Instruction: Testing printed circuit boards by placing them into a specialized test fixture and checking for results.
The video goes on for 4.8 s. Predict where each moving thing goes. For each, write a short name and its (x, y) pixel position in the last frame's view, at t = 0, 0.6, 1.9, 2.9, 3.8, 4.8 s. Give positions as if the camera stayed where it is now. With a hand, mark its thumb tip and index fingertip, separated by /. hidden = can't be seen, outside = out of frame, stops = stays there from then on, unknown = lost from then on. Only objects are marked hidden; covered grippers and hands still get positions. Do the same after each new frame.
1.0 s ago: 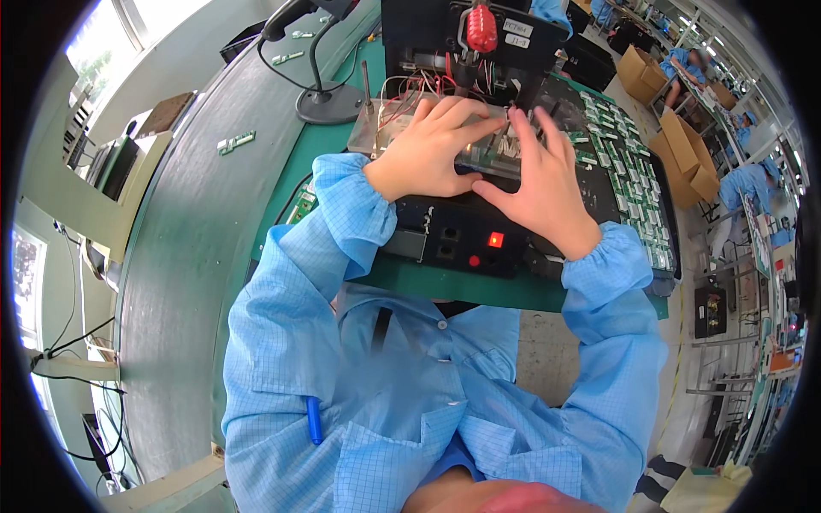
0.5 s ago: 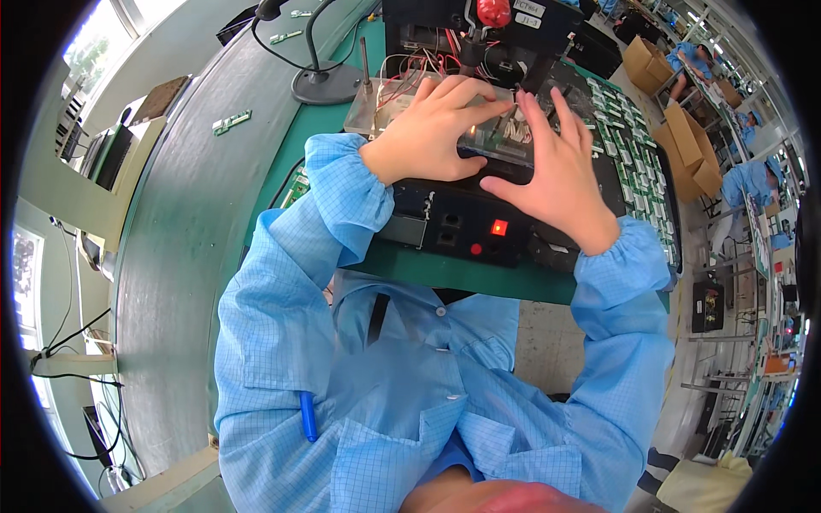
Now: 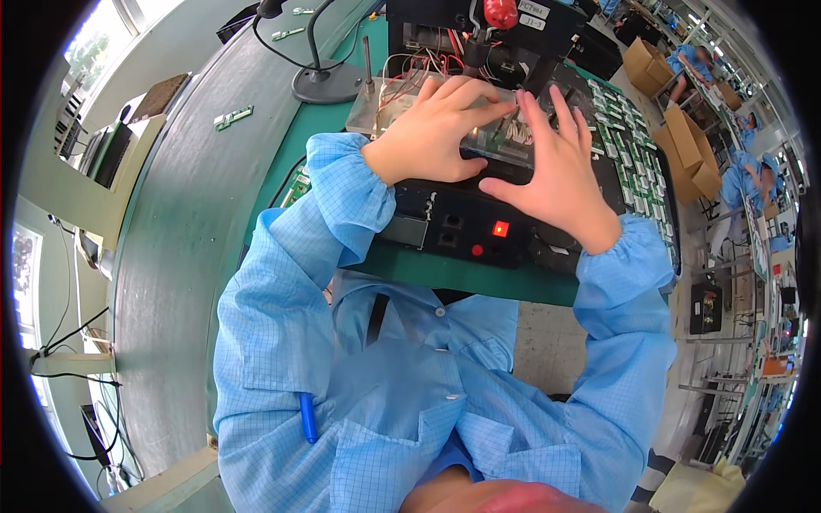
green circuit board with white connector: hidden hidden (476, 141) (476, 141) (476, 141) (497, 179)
left hand: (473, 164)/(510, 114) (476, 163)/(514, 111) (544, 202)/(537, 160) (539, 189)/(539, 157) (540, 188)/(537, 153) (475, 178)/(480, 156)
right hand: (495, 173)/(531, 89) (499, 173)/(529, 86) (513, 88)/(527, 118) (508, 93)/(525, 121) (509, 90)/(521, 114) (656, 90)/(633, 87)

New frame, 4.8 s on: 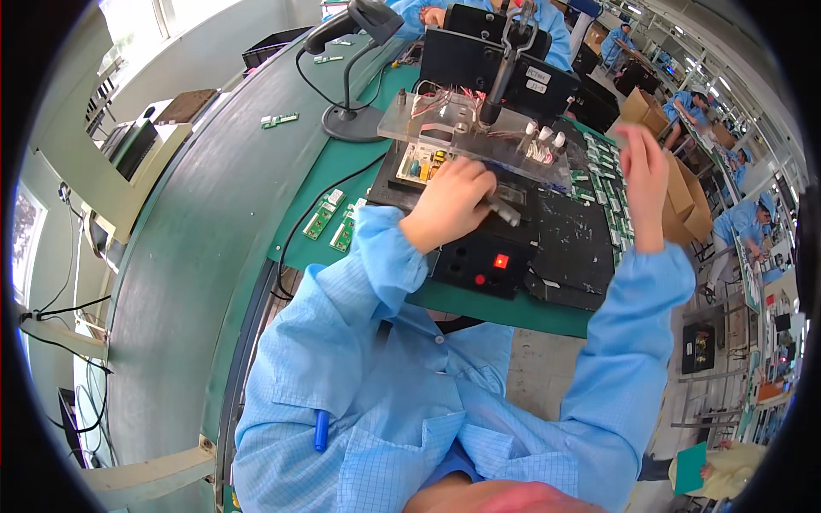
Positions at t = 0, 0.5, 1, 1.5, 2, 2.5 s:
green circuit board with white connector: (500, 208) (325, 106) (381, 64) (386, 61) (392, 58) (321, 143)
green circuit board with white connector: hidden hidden (604, 274) (568, 274) (547, 262) (467, 187)
left hand: (481, 209)/(487, 189) (323, 93)/(326, 95) (371, 59)/(383, 61) (361, 105)/(368, 97) (380, 48)/(390, 49) (306, 143)/(309, 141)
right hand: (629, 127)/(612, 127) (621, 271)/(631, 260) (610, 288)/(605, 270) (566, 273)/(564, 260) (543, 262)/(548, 244) (469, 182)/(469, 168)

